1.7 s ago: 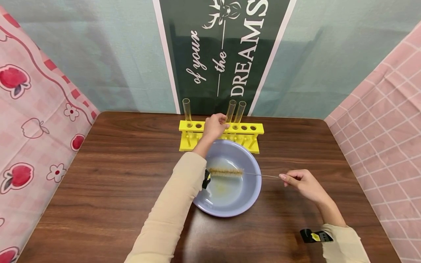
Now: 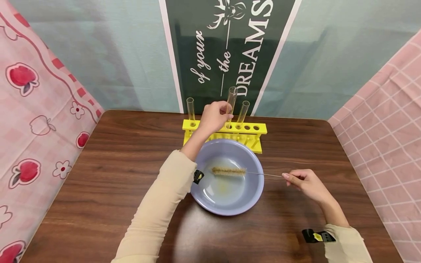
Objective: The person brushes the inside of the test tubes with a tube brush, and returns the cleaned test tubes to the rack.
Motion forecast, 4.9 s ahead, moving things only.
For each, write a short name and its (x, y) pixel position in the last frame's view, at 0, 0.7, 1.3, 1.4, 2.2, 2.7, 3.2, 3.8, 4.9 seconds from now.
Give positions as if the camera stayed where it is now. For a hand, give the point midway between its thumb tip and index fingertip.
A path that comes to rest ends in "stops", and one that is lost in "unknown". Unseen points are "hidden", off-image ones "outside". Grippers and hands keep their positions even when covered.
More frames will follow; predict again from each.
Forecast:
clear glass test tube: (230, 110) (208, 118) (185, 138) (183, 142) (180, 156) stops
wire-handled tube brush with tan bristles: (244, 172) (244, 172) (246, 171) (247, 167) (250, 155) (249, 157) (249, 160) (249, 158) (247, 161)
left hand: (237, 113) (212, 124) (185, 142) (184, 146) (184, 159) (187, 160) stops
right hand: (293, 182) (293, 181) (296, 177) (297, 175) (300, 166) (300, 169) (300, 169) (300, 166) (296, 170)

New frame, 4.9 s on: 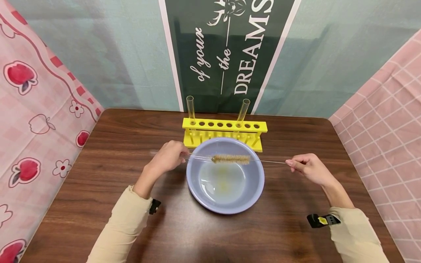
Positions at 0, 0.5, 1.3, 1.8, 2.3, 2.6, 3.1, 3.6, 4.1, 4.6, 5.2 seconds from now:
clear glass test tube: (182, 156) (189, 155) (196, 156) (203, 156) stops
wire-handled tube brush with tan bristles: (247, 160) (236, 157) (219, 157) (207, 157) stops
left hand: (190, 160) (197, 158) (200, 158) (205, 158) (204, 157) (207, 156) (209, 153) (204, 153) (205, 156) stops
right hand: (297, 168) (282, 168) (264, 168) (251, 168) (248, 167) (250, 165) (251, 165) (249, 165) (252, 165) stops

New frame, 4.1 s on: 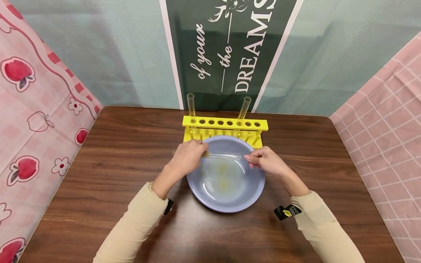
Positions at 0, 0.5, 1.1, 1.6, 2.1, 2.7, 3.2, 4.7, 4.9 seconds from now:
clear glass test tube: (208, 154) (208, 154) (206, 155) (204, 155) (194, 154) (178, 154) (179, 153) (179, 162) (174, 161)
wire-handled tube brush with tan bristles: (210, 154) (210, 154) (210, 155) (210, 156) (218, 156) (234, 154) (235, 155) (239, 162) (245, 161)
left hand: (206, 154) (205, 156) (203, 156) (202, 155) (192, 155) (174, 153) (173, 153) (175, 165) (169, 163)
right hand: (253, 164) (254, 160) (255, 162) (256, 163) (264, 161) (282, 164) (284, 167) (286, 168) (293, 167)

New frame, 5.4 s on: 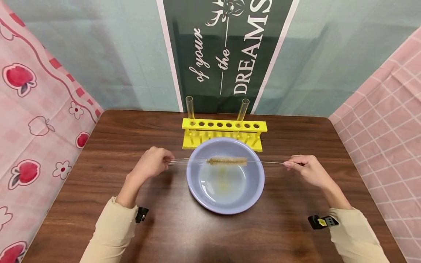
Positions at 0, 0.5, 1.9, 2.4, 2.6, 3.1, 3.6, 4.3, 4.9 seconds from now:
clear glass test tube: (177, 161) (180, 164) (188, 162) (196, 162) (199, 161) stops
wire-handled tube brush with tan bristles: (245, 161) (245, 163) (229, 162) (215, 163) (212, 162) (208, 164) (207, 165) (209, 167) (211, 164)
left hand: (171, 164) (176, 166) (183, 163) (194, 162) (198, 162) (202, 165) (201, 171) (199, 172) (197, 167)
right hand: (293, 168) (292, 170) (276, 171) (261, 171) (258, 171) (254, 172) (254, 170) (258, 170) (261, 172)

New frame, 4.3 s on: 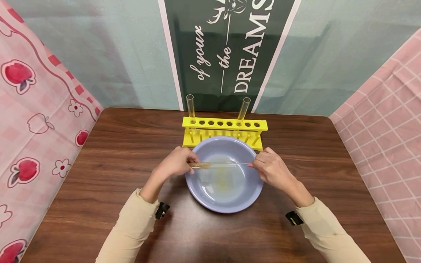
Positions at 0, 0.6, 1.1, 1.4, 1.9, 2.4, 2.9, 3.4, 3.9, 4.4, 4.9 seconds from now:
clear glass test tube: (201, 166) (201, 163) (193, 162) (191, 164) (190, 163) (187, 160) (186, 160) (179, 162) (179, 163) (174, 161) (179, 162)
wire-handled tube brush with tan bristles: (209, 166) (211, 163) (224, 161) (223, 163) (221, 162) (226, 160) (230, 162) (235, 163) (239, 163) (251, 161) (247, 167)
left hand: (199, 171) (197, 166) (190, 166) (188, 169) (186, 168) (184, 165) (183, 163) (174, 163) stops
right hand: (259, 169) (262, 171) (274, 169) (271, 168) (279, 164) (274, 170) (281, 173) (283, 173) (285, 171) (300, 177) (296, 178)

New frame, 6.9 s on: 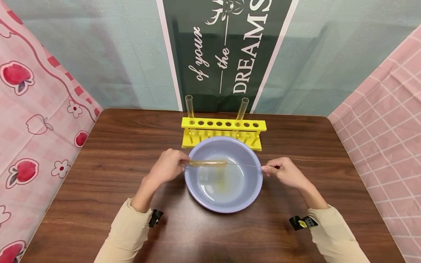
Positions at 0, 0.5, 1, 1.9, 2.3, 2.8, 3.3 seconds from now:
clear glass test tube: (193, 163) (206, 167) (208, 167) (208, 167) (210, 167) (209, 167) (206, 168)
wire-handled tube brush with tan bristles: (225, 164) (214, 167) (215, 167) (216, 167) (212, 167) stops
left hand: (189, 165) (200, 169) (203, 167) (205, 168) (206, 169) (203, 169) (203, 173)
right hand: (271, 173) (260, 175) (262, 174) (265, 171) (261, 172) (257, 174) (257, 173)

